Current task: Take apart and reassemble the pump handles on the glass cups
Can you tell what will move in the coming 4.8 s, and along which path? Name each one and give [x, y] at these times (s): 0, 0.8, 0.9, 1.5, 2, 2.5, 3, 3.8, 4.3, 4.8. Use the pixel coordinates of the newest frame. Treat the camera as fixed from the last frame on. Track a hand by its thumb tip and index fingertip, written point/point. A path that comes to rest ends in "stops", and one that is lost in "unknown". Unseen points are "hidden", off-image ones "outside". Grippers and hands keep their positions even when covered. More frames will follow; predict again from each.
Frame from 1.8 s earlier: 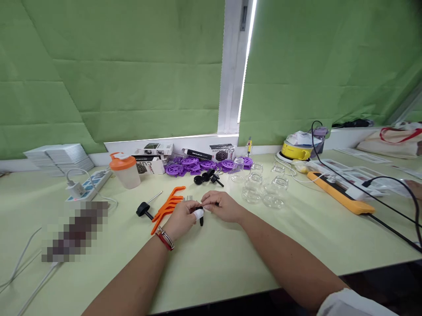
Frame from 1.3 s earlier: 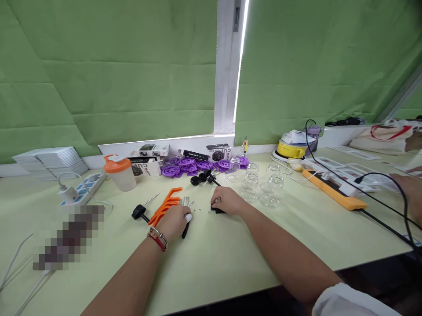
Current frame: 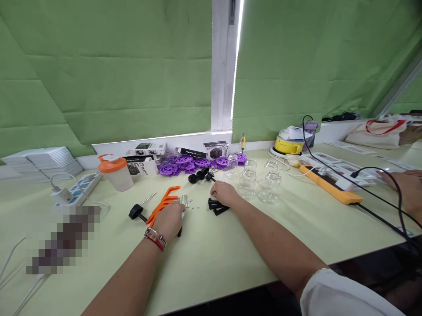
black plastic spout: [180, 232] [180, 222] stops
black plastic spout: [221, 211] [220, 215] [215, 216] [203, 213] [201, 217] [200, 216] [201, 217] [200, 216] [201, 218] [198, 222]
left hand: [179, 213]/[183, 219] [212, 230]/[220, 230] [213, 234]/[220, 232] [202, 216]/[204, 213] [199, 213]/[199, 208] [199, 214]/[200, 212] [200, 215]/[202, 215] [200, 214]/[201, 212] [200, 213]/[200, 205] [195, 213]/[201, 213]
right hand: [216, 195]/[213, 198] [219, 187]/[217, 189] [218, 188]/[216, 190] [202, 204]/[201, 204] [202, 207]/[199, 208] [218, 190]/[214, 191] [216, 193]/[213, 193] [211, 187]/[206, 182] [200, 205]/[200, 201] [214, 192]/[210, 193]

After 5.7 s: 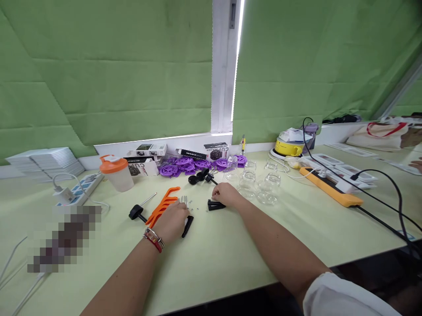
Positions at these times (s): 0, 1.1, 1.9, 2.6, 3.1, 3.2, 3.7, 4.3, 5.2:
black plastic spout: [216, 207] [219, 207] [214, 217] [199, 215] [197, 215] stops
left hand: [179, 219]/[189, 223] [207, 218]/[218, 214] [208, 231]/[218, 230] [201, 217]/[202, 206] [203, 218]/[201, 205] [203, 217]/[201, 207] [202, 216]/[199, 216] stops
right hand: [214, 198]/[213, 199] [217, 189]/[217, 191] [213, 196]/[214, 196] [201, 209]/[202, 208] [198, 216]/[198, 213] [198, 216]/[198, 213] [224, 198]/[223, 197] [231, 205]/[225, 203] [200, 210]/[195, 203]

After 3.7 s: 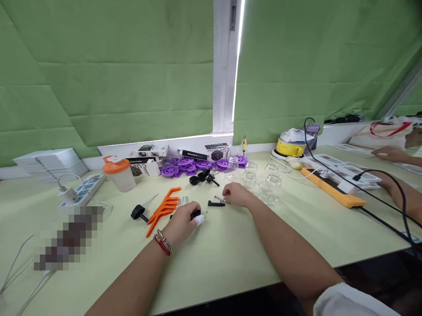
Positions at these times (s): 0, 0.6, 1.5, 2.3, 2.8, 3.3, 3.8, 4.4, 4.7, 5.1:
black plastic spout: [196, 213] [197, 212] [197, 212] [195, 212] [198, 224] [194, 225] stops
black plastic spout: [216, 204] [216, 204] hidden hidden hidden hidden [208, 203] [201, 218] stops
left hand: [203, 216]/[200, 216] [203, 215]/[202, 218] [204, 216]/[201, 219] [200, 217]/[201, 218] [193, 221]/[199, 216] [190, 218]/[192, 217] [196, 209]/[198, 198] [209, 222]/[208, 223] stops
right hand: [225, 199]/[224, 197] [232, 206]/[226, 203] [201, 210]/[196, 203] [200, 213]/[199, 209] [203, 220]/[199, 214] [204, 212]/[202, 209] [214, 208]/[213, 208] [218, 205]/[216, 205] [214, 204]/[213, 205] [205, 214]/[204, 212]

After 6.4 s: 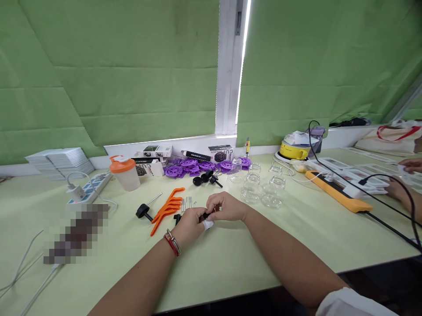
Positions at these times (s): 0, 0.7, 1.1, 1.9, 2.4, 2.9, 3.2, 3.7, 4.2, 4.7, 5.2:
black pump head with metal rod: [143, 211] [143, 211] [143, 211] [143, 211] [143, 211] [143, 211] [143, 211] [146, 206] [144, 189] [186, 200] [187, 202]
orange pump handle: [175, 191] [175, 191] [175, 191] [175, 191] [175, 191] [175, 191] [175, 191] [174, 191] [178, 182] [218, 203] [217, 200]
black plastic spout: [197, 225] [197, 225] [200, 229] hidden hidden [221, 197] stops
black plastic spout: [204, 217] [203, 226] [204, 226] [240, 215] [225, 199] stops
black plastic spout: [177, 219] hidden hidden hidden hidden [210, 202] [206, 201] stops
left hand: [213, 222]/[207, 225] [190, 233]/[202, 215] [199, 245]/[207, 218] [244, 229]/[239, 206] [228, 211]/[225, 192] [216, 209]/[214, 190] [173, 196]/[174, 188] [151, 207]/[147, 207] [158, 188]/[151, 184] [189, 208]/[190, 200] [188, 209]/[190, 202]
right hand: [209, 220]/[209, 216] [201, 217]/[203, 214] [208, 219]/[204, 217] [241, 219]/[233, 210] [233, 207]/[223, 198] [213, 179]/[215, 180] [215, 179]/[216, 178] [186, 192]/[183, 191] [184, 173]/[189, 173] [202, 179]/[208, 187] [205, 179]/[208, 190]

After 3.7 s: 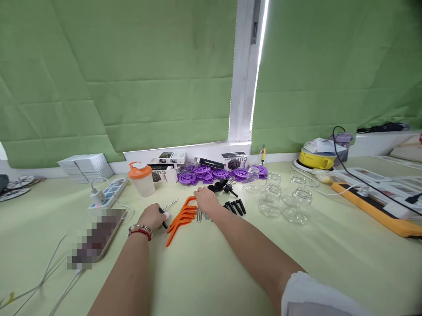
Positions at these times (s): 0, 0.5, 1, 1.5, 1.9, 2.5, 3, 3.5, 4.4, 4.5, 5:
black pump head with metal rod: [162, 213] [162, 196] [203, 210] [204, 212] [204, 213] [215, 216] [209, 210] [198, 203] [196, 207] [192, 204] [182, 201]
orange pump handle: [189, 199] [196, 190] [240, 217] [239, 214] [234, 210] [226, 221] [221, 216] [214, 202] [207, 201] [201, 197] [190, 195]
left hand: [167, 214]/[162, 213] [175, 196]/[167, 191] [206, 218]/[207, 210] [205, 220]/[207, 212] [201, 219]/[205, 211] [225, 223]/[219, 207] [219, 214]/[213, 195] [206, 206]/[199, 194] [193, 195]/[201, 196] [188, 193]/[195, 194] [179, 191]/[184, 191]
right hand: [201, 200]/[197, 199] [200, 181]/[206, 181] [220, 188]/[226, 197] [223, 188]/[225, 200] [224, 191]/[224, 200] [214, 202]/[217, 207] [214, 208]/[204, 203] [216, 203]/[210, 196] [212, 205]/[206, 197] [214, 203]/[209, 196] [198, 226]/[199, 229]

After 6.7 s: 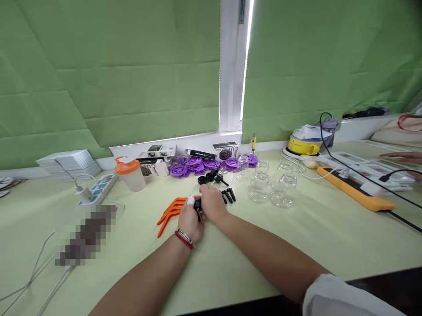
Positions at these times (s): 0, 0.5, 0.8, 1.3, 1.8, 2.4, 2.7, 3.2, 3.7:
black pump head with metal rod: [198, 206] [193, 204] [191, 201] [187, 196] [194, 202] [198, 205] [198, 204] [196, 197] [196, 198]
orange pump handle: hidden hidden hidden [193, 190] [203, 195] [207, 200] [207, 200] hidden hidden
small metal tube: hidden hidden [223, 222] [225, 226] [202, 178] [201, 187] [199, 186] hidden hidden
right hand: [204, 194]/[200, 194] [194, 195]/[190, 193] [207, 184]/[201, 181] [231, 229]/[231, 227] [211, 182]/[208, 187] [208, 185]/[207, 192] [203, 185]/[201, 192] [194, 209]/[191, 194] [198, 205]/[191, 199]

